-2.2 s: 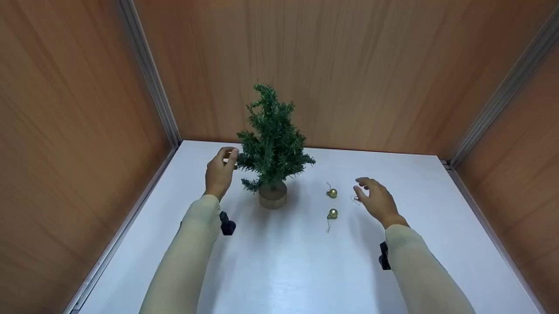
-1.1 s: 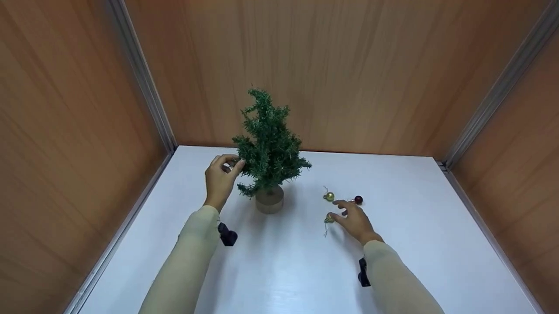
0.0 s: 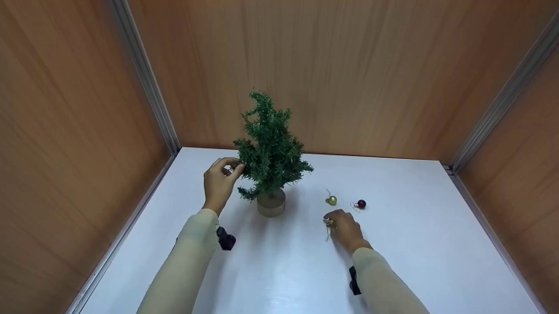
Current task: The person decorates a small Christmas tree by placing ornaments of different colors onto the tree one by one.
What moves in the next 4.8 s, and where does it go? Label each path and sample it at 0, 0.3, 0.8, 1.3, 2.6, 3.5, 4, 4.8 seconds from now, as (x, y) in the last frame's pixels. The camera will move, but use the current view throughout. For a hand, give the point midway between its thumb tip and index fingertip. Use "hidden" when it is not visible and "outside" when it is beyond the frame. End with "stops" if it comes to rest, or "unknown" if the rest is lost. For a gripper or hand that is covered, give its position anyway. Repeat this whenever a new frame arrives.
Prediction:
small gold ball ornament: (330, 222) (331, 222) (333, 225) (335, 224) (339, 204) (340, 198) (341, 196) (342, 194)
right hand: (323, 223) (324, 225) (325, 226) (324, 226) (326, 204) (328, 197) (329, 195) (331, 192)

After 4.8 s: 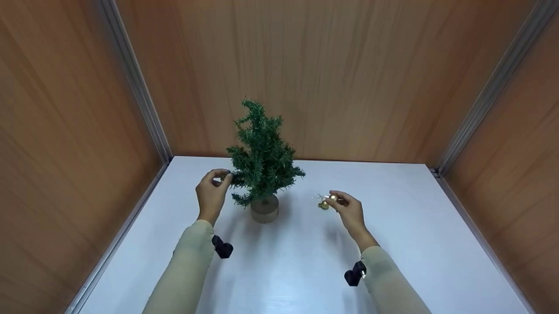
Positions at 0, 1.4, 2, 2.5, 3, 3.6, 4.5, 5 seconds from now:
small gold ball ornament: (334, 198) (328, 196) (325, 194) (321, 193) (316, 192) (311, 194) (306, 194) (303, 194)
right hand: (323, 196) (319, 194) (315, 192) (311, 191) (307, 192) (301, 192) (296, 192) (293, 193)

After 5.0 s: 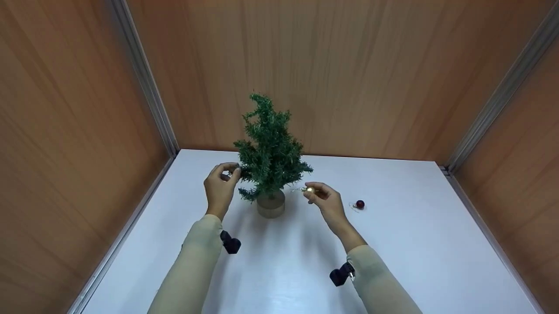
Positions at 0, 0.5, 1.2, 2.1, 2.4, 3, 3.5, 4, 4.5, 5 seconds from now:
small gold ball ornament: (310, 190) (307, 190) (305, 191) (302, 191) (302, 191) (300, 190) (299, 188) stops
left hand: (235, 166) (235, 166) (235, 166) (234, 164) (235, 164) (235, 166) (247, 174) (261, 184) (270, 190) (274, 188)
right hand: (300, 189) (297, 189) (295, 190) (293, 190) (292, 190) (289, 188) stops

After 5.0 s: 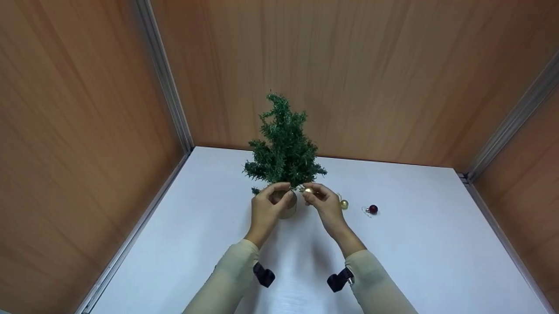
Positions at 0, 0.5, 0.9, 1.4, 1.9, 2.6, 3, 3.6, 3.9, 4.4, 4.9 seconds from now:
small gold ball ornament: (308, 191) (307, 192) (306, 193) (306, 192) (306, 192) (306, 193) (304, 194) (303, 196) (301, 198) (295, 201) (295, 202)

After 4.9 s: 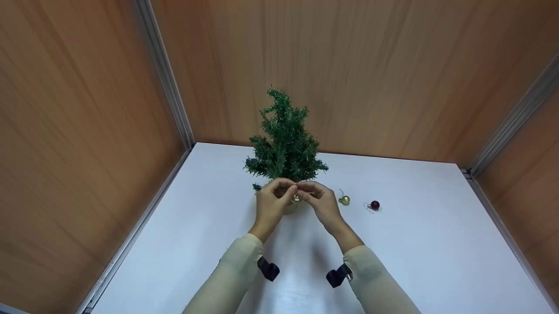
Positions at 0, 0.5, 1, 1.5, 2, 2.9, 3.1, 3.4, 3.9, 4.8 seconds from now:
small gold ball ornament: (296, 198) (295, 199) (298, 203) (299, 202) (297, 201) (291, 201) (289, 201) (286, 200) (283, 199) (278, 194)
left hand: (293, 186) (292, 187) (292, 188) (292, 189) (290, 189) (281, 188) (280, 187) (276, 186) (274, 187) (267, 182)
right hand: (293, 189) (291, 190) (291, 191) (291, 191) (291, 191) (285, 189) (283, 189) (280, 189) (278, 187) (272, 183)

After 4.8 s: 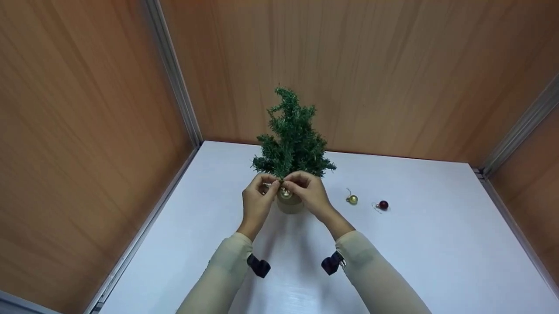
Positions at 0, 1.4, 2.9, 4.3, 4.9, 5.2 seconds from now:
left hand: (274, 181) (270, 173) (270, 176) (261, 183) stops
right hand: (280, 182) (276, 176) (277, 182) (298, 181) (314, 180) (326, 180)

